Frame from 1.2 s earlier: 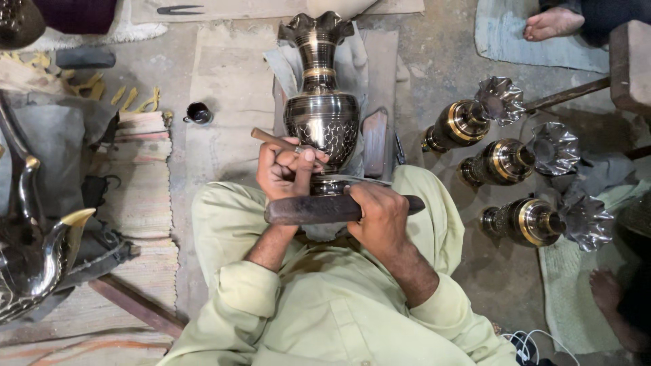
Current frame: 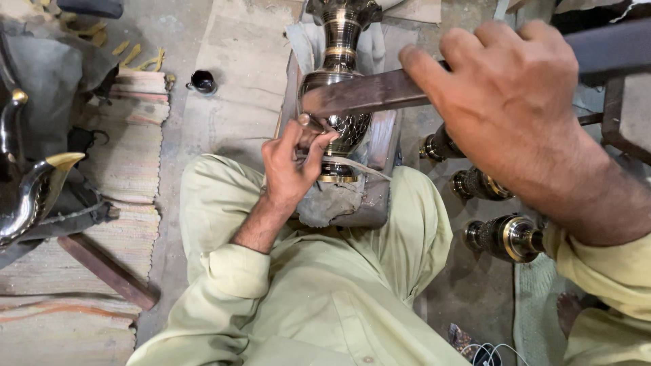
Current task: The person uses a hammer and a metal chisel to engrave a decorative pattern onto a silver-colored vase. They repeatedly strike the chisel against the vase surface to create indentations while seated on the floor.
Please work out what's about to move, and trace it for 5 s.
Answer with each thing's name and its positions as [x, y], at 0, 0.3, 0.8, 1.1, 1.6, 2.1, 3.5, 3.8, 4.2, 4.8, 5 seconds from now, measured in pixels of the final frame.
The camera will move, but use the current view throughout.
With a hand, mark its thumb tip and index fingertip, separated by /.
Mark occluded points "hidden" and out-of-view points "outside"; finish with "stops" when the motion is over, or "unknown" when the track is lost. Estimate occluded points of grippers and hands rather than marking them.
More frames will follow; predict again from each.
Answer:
dark wooden mallet stick: [483, 73] [468, 66] [446, 74] [437, 68] [499, 93] [547, 73] [510, 183] [437, 154] [488, 103] stops
small engraving chisel: [313, 126] [312, 127] [316, 125] [323, 122] [334, 118] [346, 114] [382, 141] [323, 119] hidden hidden hidden
left hand: [326, 134]/[313, 129] [326, 134]/[313, 133] [328, 131]/[313, 127] [334, 134]/[318, 130] [342, 136]/[347, 120] [342, 133]/[348, 112] [362, 140]/[393, 132] [335, 133]/[324, 123] [333, 140]/[322, 139] [332, 149]/[329, 139] [333, 148]/[327, 136]
right hand: [438, 72]/[419, 53] [420, 65]/[413, 56] [433, 96]/[417, 55] [442, 80]/[424, 59] [480, 114]/[467, 76] [507, 100]/[536, 79] [462, 185]/[477, 183] [433, 178]/[444, 159] [460, 103]/[449, 95] [454, 102]/[438, 90] [452, 100]/[437, 91]

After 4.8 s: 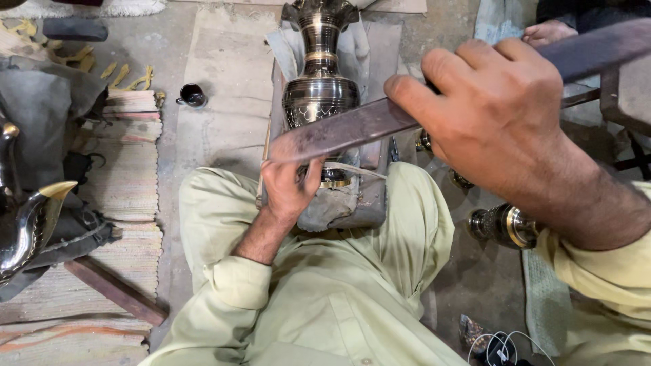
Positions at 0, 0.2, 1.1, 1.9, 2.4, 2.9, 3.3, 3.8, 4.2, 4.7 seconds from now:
dark wooden mallet stick: [463, 97] [459, 93] [463, 88] [477, 121] [512, 127] [443, 126] [472, 97] [483, 94] [497, 56] [467, 102]
small engraving chisel: hidden hidden hidden [352, 133] [369, 134] [313, 126] [315, 123] [318, 119] [320, 116] hidden
left hand: [317, 152]/[313, 142] [318, 150]/[311, 139] [325, 141]/[326, 133] [334, 138]/[351, 122] [349, 135]/[370, 121] [327, 134]/[315, 125] [315, 140]/[306, 129] [331, 139]/[332, 130] [334, 131]/[325, 123] [328, 148]/[324, 142]
right hand: [427, 97]/[409, 87] [424, 96]/[407, 87] [451, 109]/[436, 75] [476, 131]/[474, 103] [477, 145]/[496, 127] [453, 142]/[452, 111] [453, 101]/[441, 86] [458, 97]/[448, 78] [473, 92]/[499, 64] [461, 112]/[442, 88]

